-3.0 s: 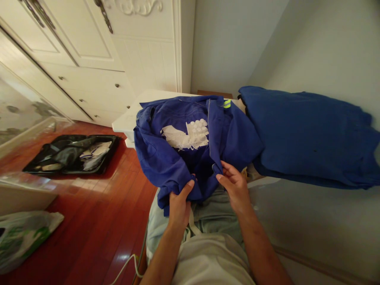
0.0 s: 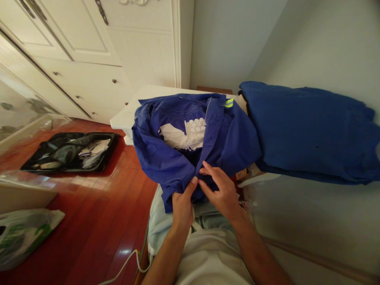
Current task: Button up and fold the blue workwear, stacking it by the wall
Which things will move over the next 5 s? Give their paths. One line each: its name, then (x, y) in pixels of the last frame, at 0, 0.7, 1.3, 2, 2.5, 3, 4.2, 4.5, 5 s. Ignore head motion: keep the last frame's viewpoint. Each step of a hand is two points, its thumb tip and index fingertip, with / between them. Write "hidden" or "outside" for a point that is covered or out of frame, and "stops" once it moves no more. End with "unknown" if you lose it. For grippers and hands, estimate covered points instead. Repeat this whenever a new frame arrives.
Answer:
left hand: (197, 178)/(191, 171) (195, 178)/(194, 175) (197, 180)/(193, 177) (193, 177)/(190, 173) (194, 177)/(192, 175) (195, 178)/(192, 172) (197, 177)/(196, 175) (198, 179)/(197, 177) (192, 175)/(195, 173)
right hand: (202, 179)/(202, 160) (204, 180)/(200, 162) (203, 180)/(199, 164) (202, 181)/(200, 166) (202, 182)/(203, 164) (204, 181)/(203, 164) (202, 184)/(205, 162) (203, 184)/(202, 165) (215, 175)/(214, 163)

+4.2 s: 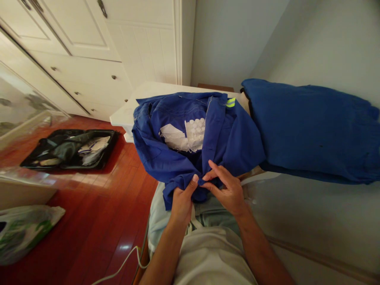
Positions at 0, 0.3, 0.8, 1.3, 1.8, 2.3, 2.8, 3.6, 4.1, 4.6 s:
blue work jacket with reflective stripes: (197, 155) (196, 155) (196, 155) (193, 154) (195, 155) (195, 153) (195, 152) (195, 149) (199, 146) (202, 144)
left hand: (199, 175)/(197, 174) (199, 177)/(198, 175) (193, 173)/(196, 171) (201, 177)/(195, 169) (180, 168)/(182, 166) (179, 183)/(171, 178) (172, 175)/(167, 165) (194, 158)/(186, 155) (193, 148)/(184, 145) (200, 146)/(191, 144)
right hand: (203, 182)/(206, 160) (204, 183)/(204, 163) (217, 174)/(216, 161) (204, 158)/(212, 139) (214, 157)/(221, 135) (210, 147)/(216, 130) (202, 164)/(198, 152) (207, 153)/(213, 135) (205, 150)/(206, 131) (209, 145)/(207, 128)

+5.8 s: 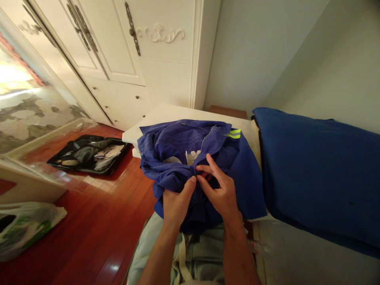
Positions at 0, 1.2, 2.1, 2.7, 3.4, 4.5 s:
blue work jacket with reflective stripes: (201, 172) (204, 175) (203, 178) (203, 180) (203, 181) (200, 181)
left hand: (192, 175)/(190, 175) (198, 177)/(199, 179) (194, 178)/(195, 177) (200, 180)/(202, 178) (199, 181)/(199, 175) (194, 180)/(190, 174)
right hand: (200, 177)/(206, 153) (205, 181)/(205, 158) (204, 184)/(203, 165) (213, 180)/(207, 165) (206, 180)/(201, 169) (205, 183)/(200, 173)

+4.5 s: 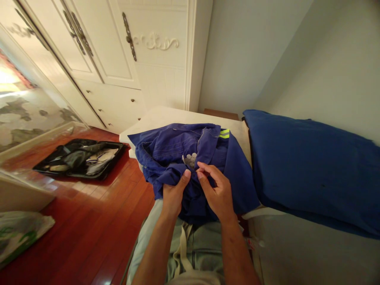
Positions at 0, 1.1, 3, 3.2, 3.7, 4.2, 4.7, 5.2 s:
blue work jacket with reflective stripes: (196, 173) (192, 176) (199, 163) (199, 159) (200, 154) (201, 152) (204, 146) (204, 143)
left hand: (190, 172)/(187, 167) (193, 206)/(187, 198) unknown
right hand: (200, 173)/(196, 165) (183, 135)/(180, 125) (200, 118)/(196, 116) (204, 120)/(200, 117) (213, 134)/(218, 143) (214, 120)/(217, 124) (209, 121)/(211, 125) (212, 119)/(213, 121)

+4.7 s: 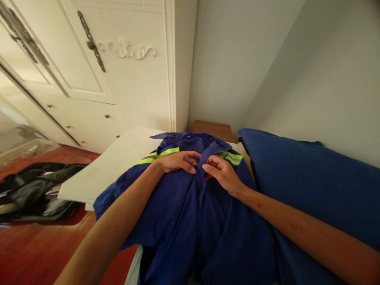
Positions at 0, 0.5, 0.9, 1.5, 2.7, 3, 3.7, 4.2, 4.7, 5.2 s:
left hand: (197, 173)/(205, 161) (197, 174)/(198, 169) (198, 175)/(194, 173) (195, 178)/(196, 176) (196, 174)/(195, 175) (196, 175)/(196, 175) (197, 177)/(197, 175) (197, 178)/(201, 164) (198, 179)/(202, 166) (200, 181)/(205, 166)
right hand: (201, 166)/(204, 168) (206, 163)/(206, 162) (200, 173)/(198, 169) (197, 176)/(195, 171) (198, 177)/(195, 169) (199, 177)/(196, 168) (201, 176)/(194, 174) (202, 178)/(198, 176) stops

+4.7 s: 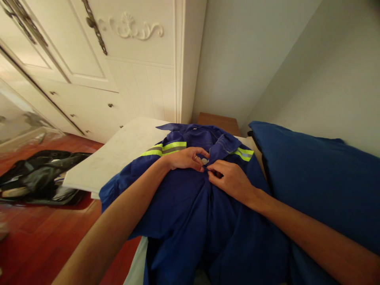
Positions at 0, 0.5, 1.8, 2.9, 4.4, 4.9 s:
blue work jacket with reflective stripes: (203, 206) (203, 206) (202, 204) (201, 199) (206, 190) (208, 188)
left hand: (206, 173)/(210, 160) (209, 175)/(213, 160) (206, 142)/(206, 142) (183, 148)/(188, 150) (210, 139)/(204, 144) (212, 138)/(206, 144)
right hand: (210, 171)/(206, 172) (209, 170)/(206, 172) (217, 164)/(212, 150) (242, 139)/(235, 140) (213, 149)/(204, 132) (211, 144)/(209, 140)

